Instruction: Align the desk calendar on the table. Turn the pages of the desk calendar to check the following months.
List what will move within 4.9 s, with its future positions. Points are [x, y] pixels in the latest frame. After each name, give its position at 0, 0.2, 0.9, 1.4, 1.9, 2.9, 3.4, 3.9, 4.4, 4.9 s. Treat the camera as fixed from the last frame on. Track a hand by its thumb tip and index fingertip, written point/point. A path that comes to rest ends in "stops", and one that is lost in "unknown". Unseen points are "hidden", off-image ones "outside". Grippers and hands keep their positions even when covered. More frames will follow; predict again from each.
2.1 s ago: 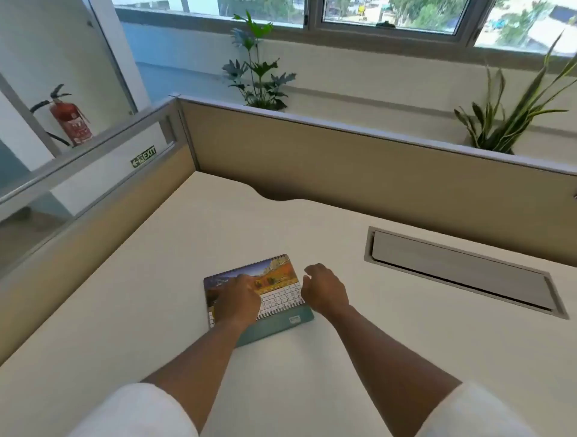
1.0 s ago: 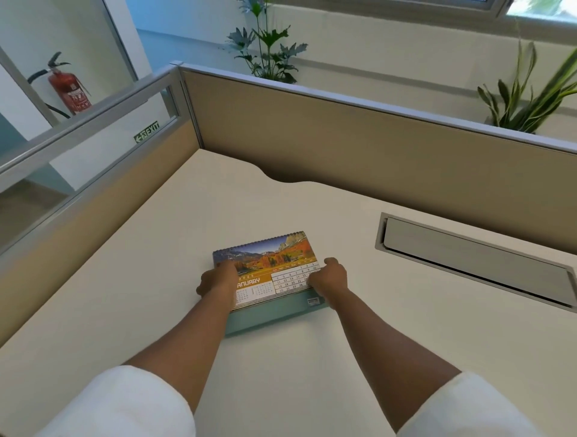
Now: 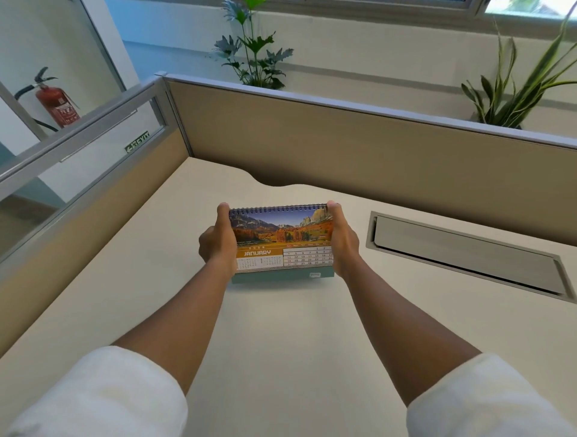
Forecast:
spiral-bound desk calendar: [281, 243] [282, 252] [279, 259] [281, 260] [280, 261] [284, 267] [285, 272] [281, 278] [281, 265] [283, 262]
left hand: [221, 206]/[234, 229] [223, 215]/[235, 236] [213, 230]/[222, 249] [218, 233]/[231, 251] [213, 238]/[237, 252] [228, 269]/[226, 272] [221, 278]/[231, 284] [218, 287]/[217, 276] [234, 273]/[224, 262] [230, 272]/[234, 261]
right hand: [330, 203]/[316, 224] [333, 220]/[320, 232] [336, 223]/[325, 244] [330, 229]/[323, 247] [329, 246]/[332, 255] [331, 278]/[340, 276] [340, 278]/[340, 279] [369, 208]/[326, 222] [338, 219]/[340, 214] [328, 278]/[336, 263]

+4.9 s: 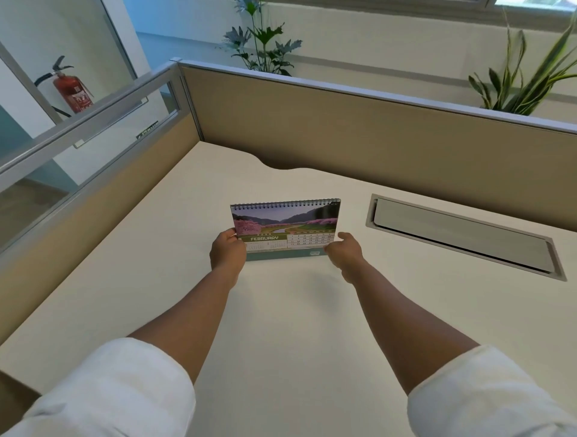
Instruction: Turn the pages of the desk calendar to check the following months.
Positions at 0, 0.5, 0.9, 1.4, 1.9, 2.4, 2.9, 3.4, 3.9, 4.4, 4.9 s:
left hand: [238, 239]/[242, 230] [239, 238]/[240, 230] [240, 243]/[234, 240] [230, 233]/[241, 245] [231, 203]/[235, 196] [236, 231]/[233, 222] [242, 236]/[231, 234] [240, 236]/[233, 240] [191, 206]/[223, 207] [232, 223]/[223, 214] [238, 234]/[233, 228]
right hand: [328, 247]/[336, 236] [328, 247]/[339, 244] [334, 246]/[342, 248] [346, 231]/[341, 237] [351, 184]/[329, 195] [333, 239]/[342, 225] [329, 244]/[338, 238] [335, 244]/[339, 241] [372, 203]/[337, 213] [345, 220]/[347, 213] [337, 233]/[337, 226]

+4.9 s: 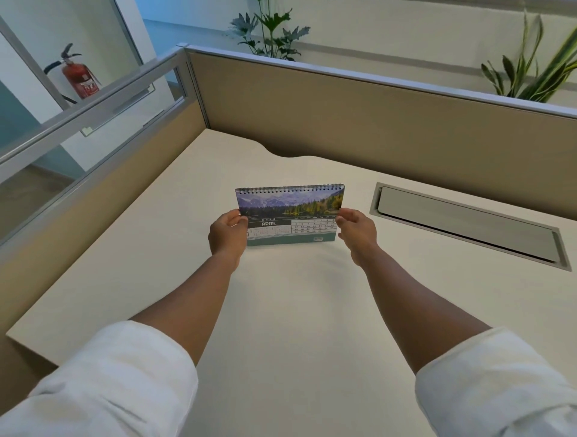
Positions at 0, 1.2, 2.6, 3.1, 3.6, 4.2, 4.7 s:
left hand: [243, 218]/[238, 212] [239, 216]/[249, 226] [248, 219]/[239, 215] [243, 218]/[240, 220] [236, 211]/[248, 221] [238, 187]/[230, 182] [240, 179]/[238, 182]
right hand: [340, 218]/[341, 211] [343, 221]/[342, 222] [337, 222]/[346, 213] [337, 226]/[346, 221] [354, 209]/[343, 221] [356, 185]/[346, 184] [342, 183]/[345, 178]

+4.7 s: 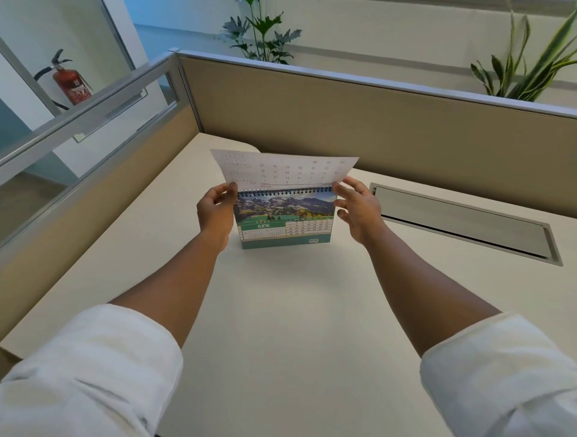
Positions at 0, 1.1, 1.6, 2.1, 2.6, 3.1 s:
left hand: [233, 183]/[231, 186] [237, 190]/[237, 194] [237, 192]/[233, 198] [232, 188]/[235, 208] [236, 187]/[237, 203] [236, 190]/[239, 209]
right hand: [335, 185]/[338, 180] [334, 193]/[337, 187] [336, 191]/[337, 189] [334, 184]/[337, 198] stops

